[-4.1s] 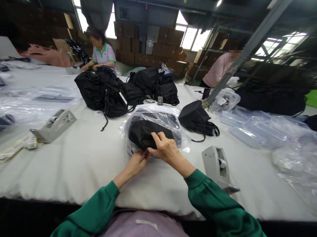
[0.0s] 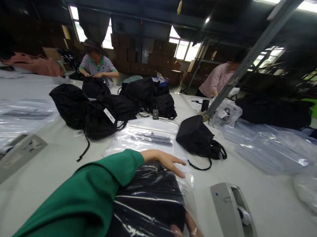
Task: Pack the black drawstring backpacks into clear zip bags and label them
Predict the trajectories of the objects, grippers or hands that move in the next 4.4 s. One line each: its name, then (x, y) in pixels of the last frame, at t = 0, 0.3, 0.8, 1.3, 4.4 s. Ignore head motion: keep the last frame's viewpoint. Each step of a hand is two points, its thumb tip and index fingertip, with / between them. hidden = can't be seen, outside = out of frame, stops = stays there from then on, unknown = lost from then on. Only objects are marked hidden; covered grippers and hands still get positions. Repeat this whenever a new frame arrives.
black drawstring backpack: (149, 201) (150, 200) hidden hidden (135, 197)
clear plastic zip bag: (154, 201) (153, 201) hidden hidden (134, 233)
left hand: (181, 178)/(184, 170) (182, 197)/(188, 193) unknown

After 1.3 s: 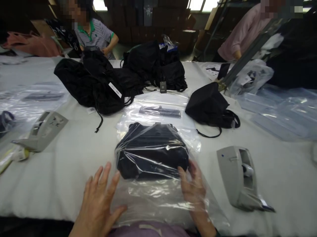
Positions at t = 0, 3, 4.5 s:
left hand: (120, 200)/(115, 174) outside (90, 210)/(101, 203)

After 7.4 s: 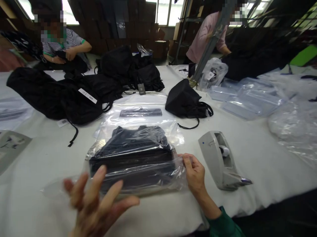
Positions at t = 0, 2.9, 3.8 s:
black drawstring backpack: (133, 157) (127, 158) (140, 162)
left hand: (133, 187)/(126, 176) (125, 164)/(139, 159) (129, 161)/(138, 156)
right hand: (185, 155)/(180, 156) (253, 203)/(249, 204) (154, 159)/(159, 160)

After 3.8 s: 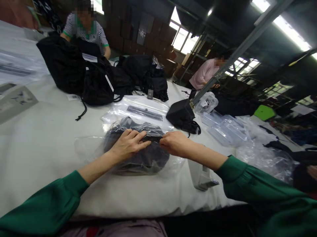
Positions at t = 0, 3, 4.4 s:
clear plastic zip bag: (136, 151) (143, 151) (134, 149)
left hand: (143, 143)/(151, 141) (118, 135)/(119, 127) (122, 138)/(121, 131)
right hand: (163, 146)/(164, 148) (201, 179)/(198, 183) (127, 133)/(124, 124)

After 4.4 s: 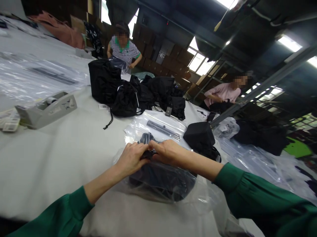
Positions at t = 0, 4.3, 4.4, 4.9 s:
white barcode label: hidden (114, 134) (124, 148) (159, 191)
yellow label backing strip: hidden (37, 140) (62, 146) (152, 206)
left hand: (149, 159)/(148, 151) (102, 129)/(99, 132) (112, 141)/(108, 145) (157, 205)/(160, 160)

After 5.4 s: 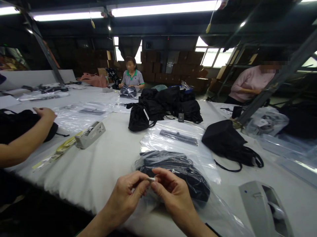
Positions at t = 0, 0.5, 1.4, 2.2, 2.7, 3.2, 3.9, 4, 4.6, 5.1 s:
black drawstring backpack: (173, 172) (173, 172) (173, 172) (173, 172) (173, 172) (173, 172) (170, 178) (172, 178) (171, 175) (172, 174)
clear plastic zip bag: (176, 179) (176, 179) (176, 179) (176, 179) (176, 179) (176, 179) (171, 180) (173, 179) (172, 174) (172, 173)
white barcode label: (153, 179) (156, 181) (164, 170) (163, 174) (164, 155) (168, 161) (191, 165) (191, 163) (172, 153) (169, 160)
yellow label backing strip: (122, 188) (108, 201) (115, 158) (108, 152) stops
left hand: (149, 181)/(151, 186) (154, 182)/(155, 189) (119, 151)/(116, 154) (165, 163)/(162, 168) (158, 154)/(157, 157) (161, 161)/(161, 165) (164, 175)/(171, 172) (163, 168)/(169, 169) (165, 170)/(173, 165) (163, 171)/(171, 164)
right hand: (151, 182)/(152, 172) (160, 183)/(154, 185) (169, 166)/(165, 175) (166, 167)/(166, 178) (174, 164)/(168, 163) (172, 163)/(169, 165) (193, 161)/(195, 169) (193, 160)/(195, 168) (174, 151)/(178, 157) (171, 158)/(176, 162)

